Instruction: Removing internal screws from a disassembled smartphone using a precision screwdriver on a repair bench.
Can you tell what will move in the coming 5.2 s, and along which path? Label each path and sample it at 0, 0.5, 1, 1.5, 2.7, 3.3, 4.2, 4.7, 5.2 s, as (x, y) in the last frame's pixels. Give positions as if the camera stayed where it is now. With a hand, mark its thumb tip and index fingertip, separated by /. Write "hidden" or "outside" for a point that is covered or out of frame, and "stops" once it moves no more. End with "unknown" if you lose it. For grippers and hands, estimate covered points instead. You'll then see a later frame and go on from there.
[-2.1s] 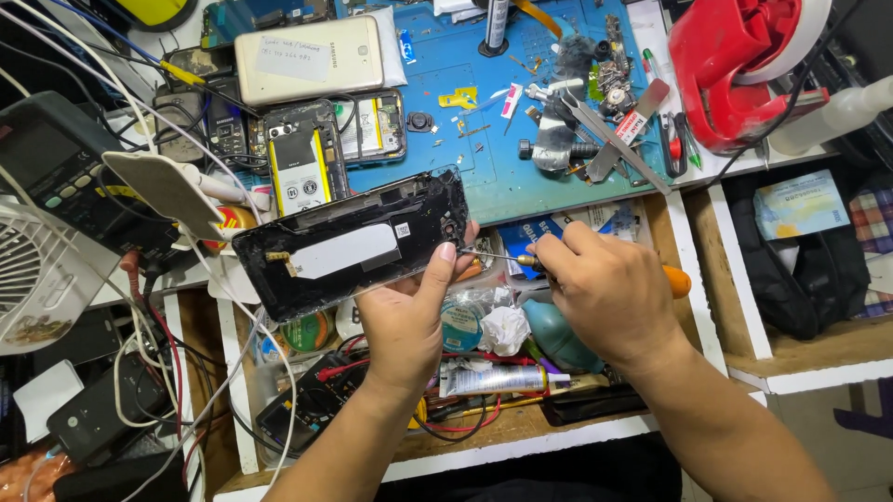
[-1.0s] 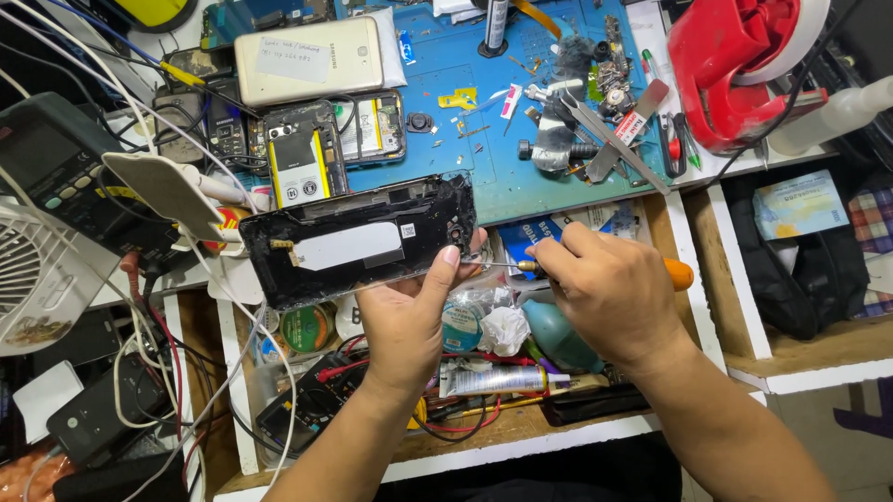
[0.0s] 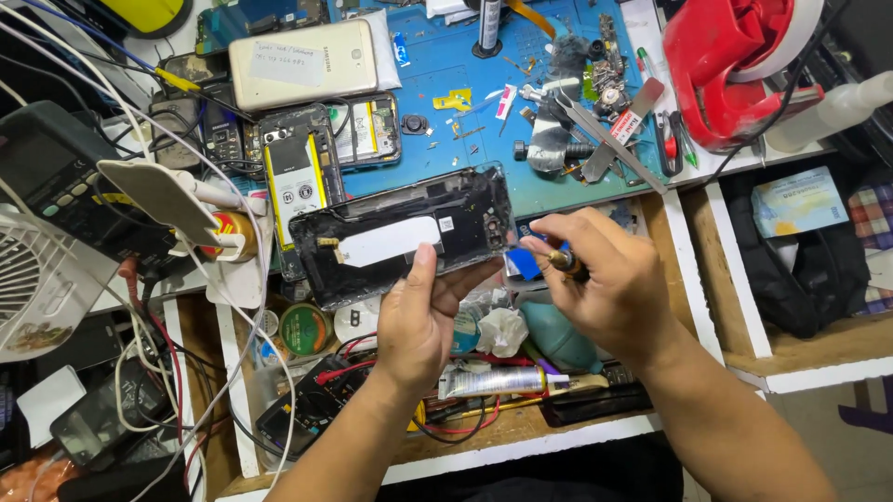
black phone back cover with white strip: (402, 237) (394, 238) (391, 231) (427, 243) (439, 273) (441, 276) (439, 274) (448, 281) (444, 280)
orange and black screwdriver: (568, 264) (583, 274) (573, 287) (612, 249) (617, 253) (617, 253) (614, 254) (611, 252) (604, 252)
left hand: (424, 252)/(481, 258) (425, 251)/(483, 247) (420, 245)/(477, 239) (441, 260)/(476, 246) (403, 251)/(483, 272) (405, 251)/(482, 268) (405, 247)/(479, 260) (413, 249)/(495, 277) (408, 250)/(490, 276)
right hand: (527, 236)/(523, 227) (547, 262)/(530, 254) (534, 272)/(507, 265) (592, 236)/(564, 218) (560, 242)/(550, 240) (559, 243)/(557, 249) (561, 241)/(559, 256) (558, 238)/(553, 253) (559, 241)/(546, 237)

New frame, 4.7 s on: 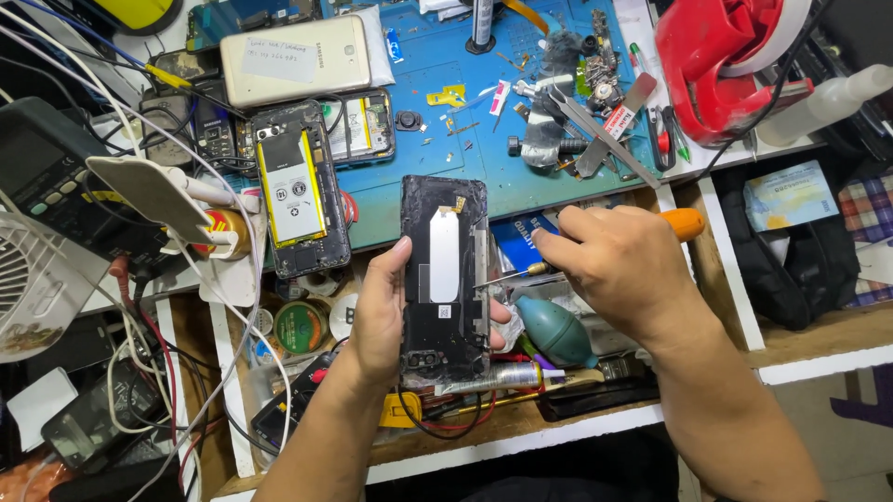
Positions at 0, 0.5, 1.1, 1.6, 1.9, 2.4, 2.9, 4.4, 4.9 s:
black phone back cover with white strip: (444, 278) (439, 276) (503, 204) (468, 214) (469, 208) (447, 206) (454, 211) stops
orange and black screwdriver: (606, 247) (599, 247) (641, 228) (602, 242) (602, 232) (599, 261) (592, 263) (564, 280) (577, 266)
left hand: (408, 245)/(491, 273) (403, 246)/(485, 272) (337, 226)/(455, 214) (458, 260)/(403, 204) (435, 241)/(387, 205) (416, 235)/(354, 207) (422, 237)/(388, 217) stops
right hand: (553, 233)/(548, 249) (554, 237)/(541, 232) (592, 192)/(617, 153) (548, 225)/(559, 195) (551, 222)/(564, 184) (540, 235)/(568, 261) (558, 247)/(562, 270) (528, 262)/(536, 290) (546, 251)/(553, 278)

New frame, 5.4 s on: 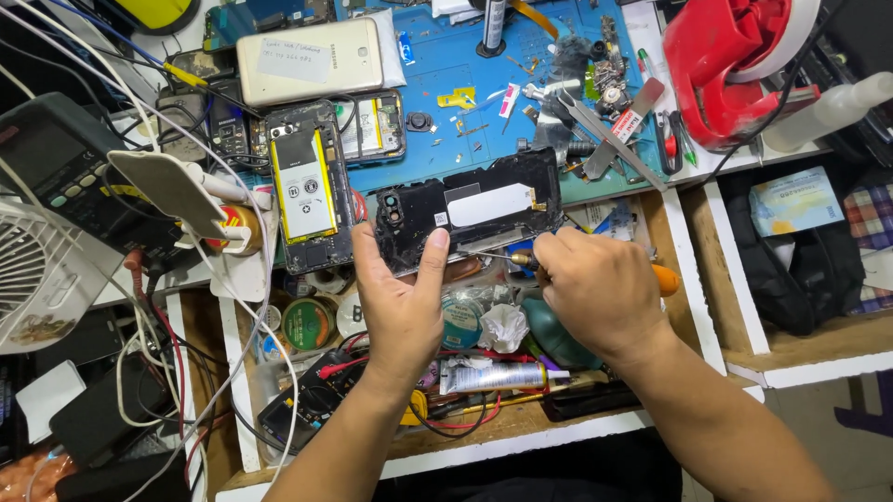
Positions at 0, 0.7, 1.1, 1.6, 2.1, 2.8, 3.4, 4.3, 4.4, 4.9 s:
black phone back cover with white strip: (467, 208) (482, 226) (535, 152) (542, 144) (542, 144) (542, 144) (542, 144) (446, 136) (392, 124) (322, 96)
orange and black screwdriver: (586, 269) (576, 267) (598, 208) (542, 257) (454, 231) (497, 251) (544, 252) (486, 258) (443, 227) (456, 151)
opened smartphone with yellow-edged battery: (311, 187) (311, 187) (311, 187) (311, 187) (311, 187) (311, 187) (312, 184) (305, 289) (292, 327) (280, 341)
left hand: (434, 230)/(404, 213) (447, 232)/(442, 211) (428, 230)/(400, 196) (541, 314)/(523, 232) (478, 257)/(439, 206) (487, 262)/(460, 223) (311, 268)/(325, 275) (327, 387)/(298, 339) (326, 421)/(287, 363) (354, 407)/(302, 352)
right hand: (556, 253)/(562, 284) (518, 282)/(536, 211) (544, 210)/(584, 161) (522, 292)/(534, 195) (497, 310)/(506, 214) (499, 294)/(490, 254) (518, 252)/(548, 260) (494, 215)/(504, 225) (456, 184)/(459, 198) (421, 191)/(439, 141)

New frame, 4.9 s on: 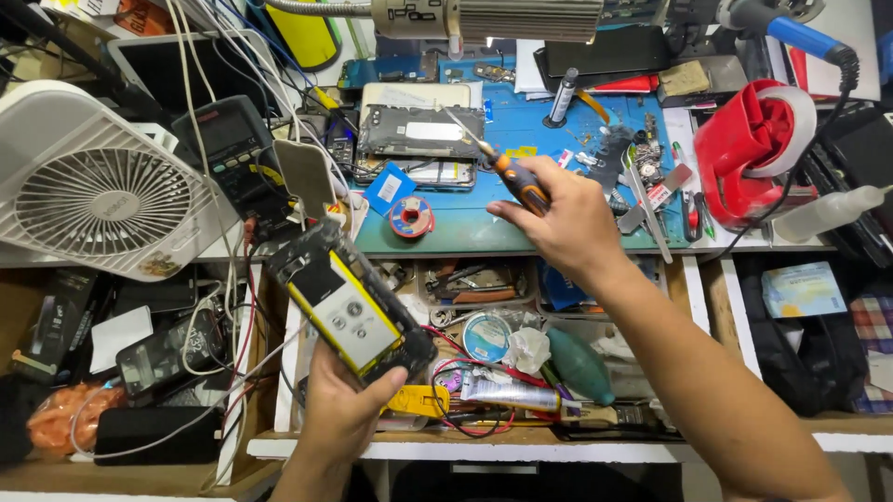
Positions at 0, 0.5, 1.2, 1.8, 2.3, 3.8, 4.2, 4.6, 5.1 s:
orange and black screwdriver: (523, 184) (614, 235) (588, 274) (598, 279) (595, 283) (586, 290) (585, 290) (590, 287) (582, 295)
opened smartphone with yellow-edged battery: (350, 307) (412, 190) (448, 222) (447, 224) (445, 225) (455, 232) stops
left hand: (400, 372)/(363, 322) (425, 209)/(442, 182) (462, 250)/(474, 224) (460, 250)/(468, 225) (459, 250)/(470, 229) (455, 245)/(483, 236) stops
right hand: (491, 208)/(510, 175) (601, 237)/(600, 223) (550, 271)/(566, 275) (550, 272)/(568, 280) (551, 276)/(561, 284) (545, 285)/(556, 294) (539, 283)/(550, 294) (543, 280)/(559, 290) (541, 289)/(551, 297)

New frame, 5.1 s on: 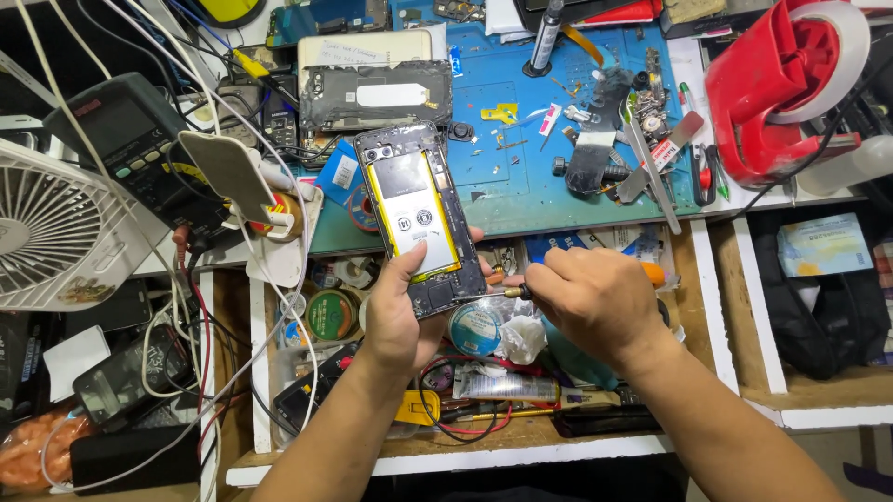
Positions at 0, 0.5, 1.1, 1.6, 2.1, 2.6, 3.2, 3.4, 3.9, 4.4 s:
orange and black screwdriver: (578, 283) (582, 281) (579, 283) (572, 286) (570, 287) (543, 317) (532, 341) (533, 338) (533, 325) (522, 331)
opened smartphone with yellow-edged battery: (421, 220) (413, 217) (419, 219) (419, 219) (401, 214) (423, 216) (416, 211) (412, 209) (371, 224) (379, 231)
left hand: (424, 246)/(453, 225) (419, 244)/(448, 222) (421, 245)/(450, 223) (420, 243)/(461, 220) (396, 234)/(433, 207) (443, 251)/(467, 218) (432, 245)/(455, 207) (437, 248)/(453, 206) (431, 271)/(393, 214) (438, 295)/(402, 221)
right hand: (529, 279)/(542, 288) (532, 271)/(548, 285) (527, 277)/(543, 289) (525, 277)/(535, 289) (514, 286)/(539, 299) (492, 296)/(478, 267) (495, 314)/(474, 283) (494, 311)/(472, 285) (500, 301)/(481, 281) (485, 308)/(457, 287)

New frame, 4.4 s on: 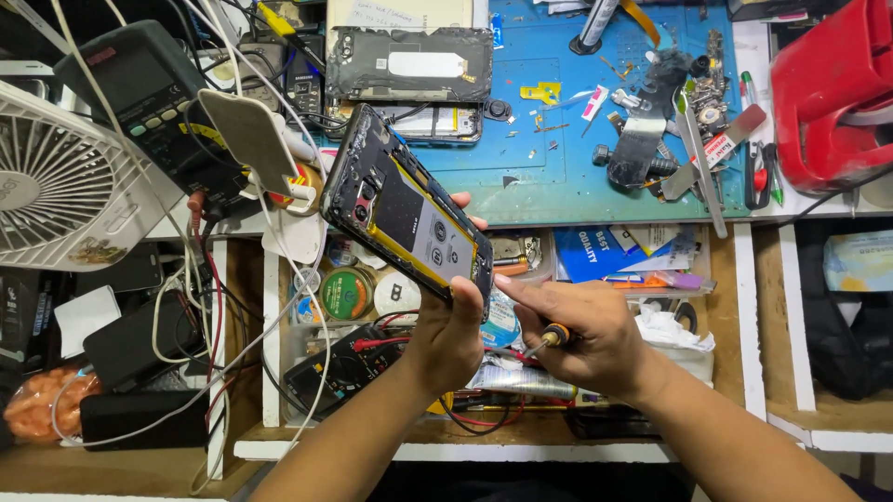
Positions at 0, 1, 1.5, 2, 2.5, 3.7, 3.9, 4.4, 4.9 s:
orange and black screwdriver: (558, 335) (598, 300) (600, 298) (584, 307) (583, 310) (575, 317) (582, 314) stops
opened smartphone with yellow-edged battery: (412, 216) (398, 200) (395, 204) (397, 203) (401, 205) (399, 205) (389, 199) (370, 244) (370, 247)
left hand: (472, 291)/(434, 207) (461, 252)/(450, 187) (458, 241)/(456, 177) (449, 246)/(457, 190) (448, 246)/(466, 192) (423, 251)/(454, 190) (423, 235)/(433, 174) (399, 251)/(412, 194) (408, 262)/(408, 197)
right hand: (518, 306)/(491, 283) (574, 283)/(549, 254) (574, 285)/(558, 258) (561, 292)/(540, 275) (558, 296)/(536, 279) (549, 301)/(524, 283) (556, 302)/(534, 278) stops

